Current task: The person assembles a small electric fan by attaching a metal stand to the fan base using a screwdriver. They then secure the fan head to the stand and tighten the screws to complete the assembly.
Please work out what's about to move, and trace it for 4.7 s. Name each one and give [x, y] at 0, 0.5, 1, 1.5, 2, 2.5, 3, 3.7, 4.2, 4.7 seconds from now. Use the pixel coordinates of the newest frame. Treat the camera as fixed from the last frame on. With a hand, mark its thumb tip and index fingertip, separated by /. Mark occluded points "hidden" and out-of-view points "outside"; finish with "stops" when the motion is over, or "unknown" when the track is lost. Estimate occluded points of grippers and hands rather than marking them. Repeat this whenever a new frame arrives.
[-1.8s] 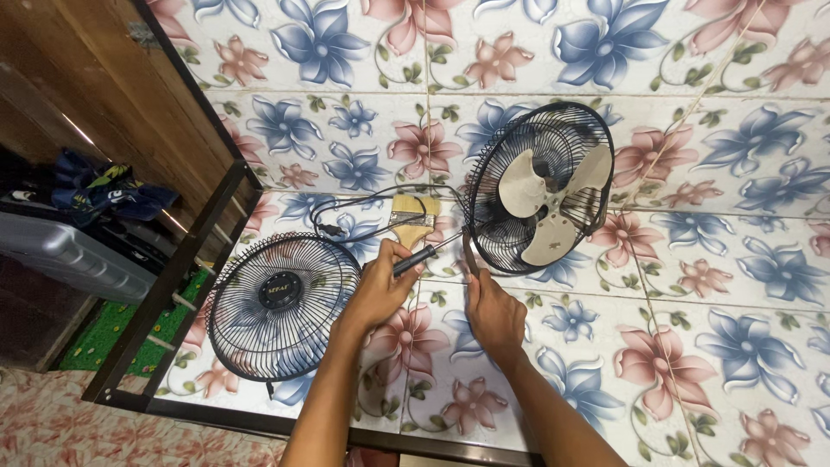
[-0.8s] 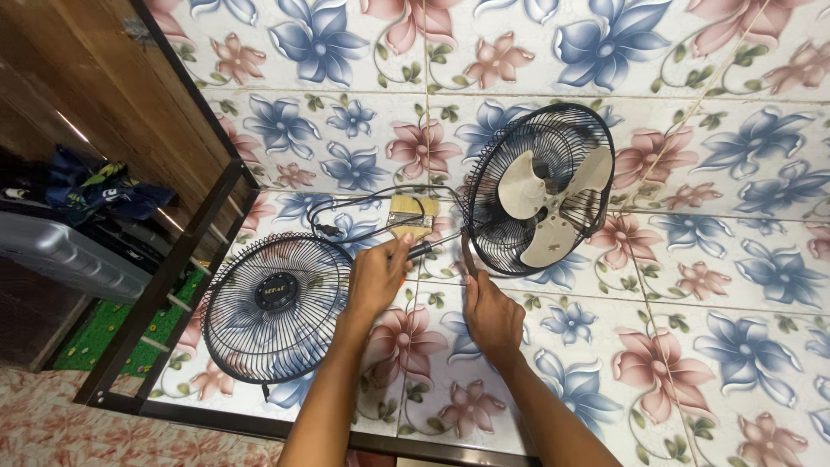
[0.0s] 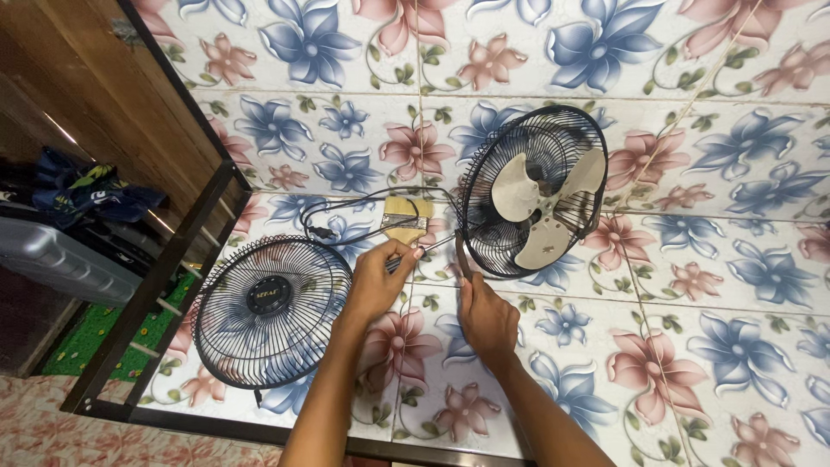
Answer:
left hand: [419, 253]/[413, 257] [422, 245]/[414, 245] [420, 240]/[412, 244] [416, 244]/[408, 243] [415, 243]/[410, 238] [425, 249]/[419, 235] [418, 250]/[412, 237] [422, 255]/[414, 247] [429, 248]/[422, 247] [438, 254]/[422, 241]
right hand: [465, 284]/[473, 286] [468, 284]/[476, 281] [519, 270]/[503, 276] [515, 268]/[496, 267] [512, 267]/[495, 271] [515, 266]/[503, 270] stops

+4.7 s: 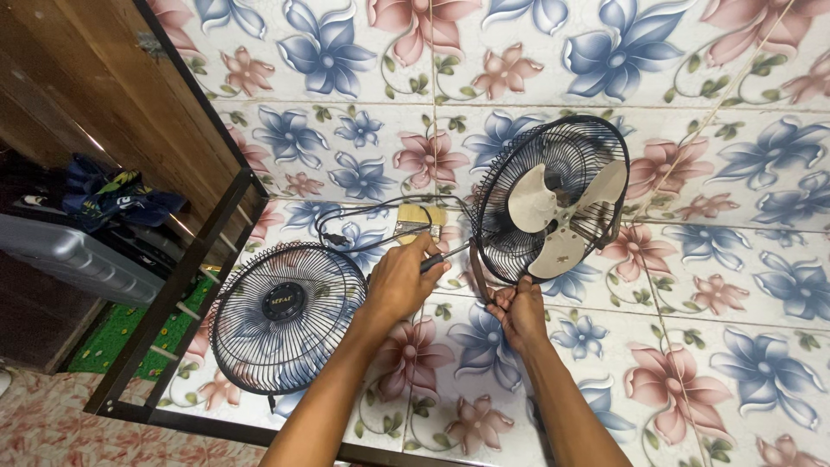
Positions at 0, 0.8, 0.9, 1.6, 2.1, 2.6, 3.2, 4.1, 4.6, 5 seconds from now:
left hand: [449, 265]/[433, 251] [439, 271]/[435, 256] [439, 267]/[431, 258] [436, 265]/[423, 260] [438, 266]/[434, 257] [433, 269]/[437, 260] [442, 268]/[442, 246] [403, 267]/[402, 272] [408, 278]/[409, 265] [415, 270]/[420, 273]
right hand: [527, 275]/[513, 285] [526, 275]/[513, 287] [526, 275]/[512, 286] [528, 275]/[513, 286] [524, 276]/[512, 284] [525, 275]/[511, 285] [532, 290]/[520, 290] [403, 271]/[398, 277] [473, 290]/[489, 286] [478, 286]/[481, 287]

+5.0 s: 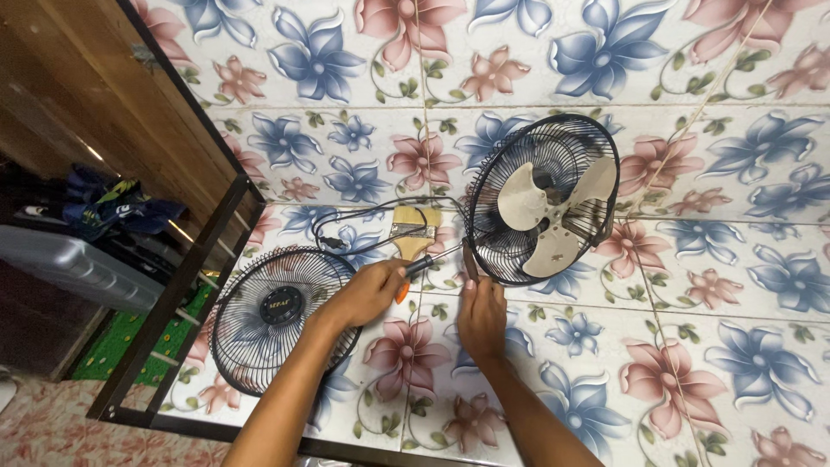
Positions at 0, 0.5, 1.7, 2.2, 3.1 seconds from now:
left hand: [406, 270]/[412, 272] [409, 275]/[406, 263] [434, 269]/[421, 261] [427, 257]/[423, 248] [424, 279]/[426, 274]
right hand: [470, 284]/[473, 285] [470, 285]/[473, 283] [468, 283]/[472, 282] [469, 282]/[472, 281] [481, 304]/[486, 300]

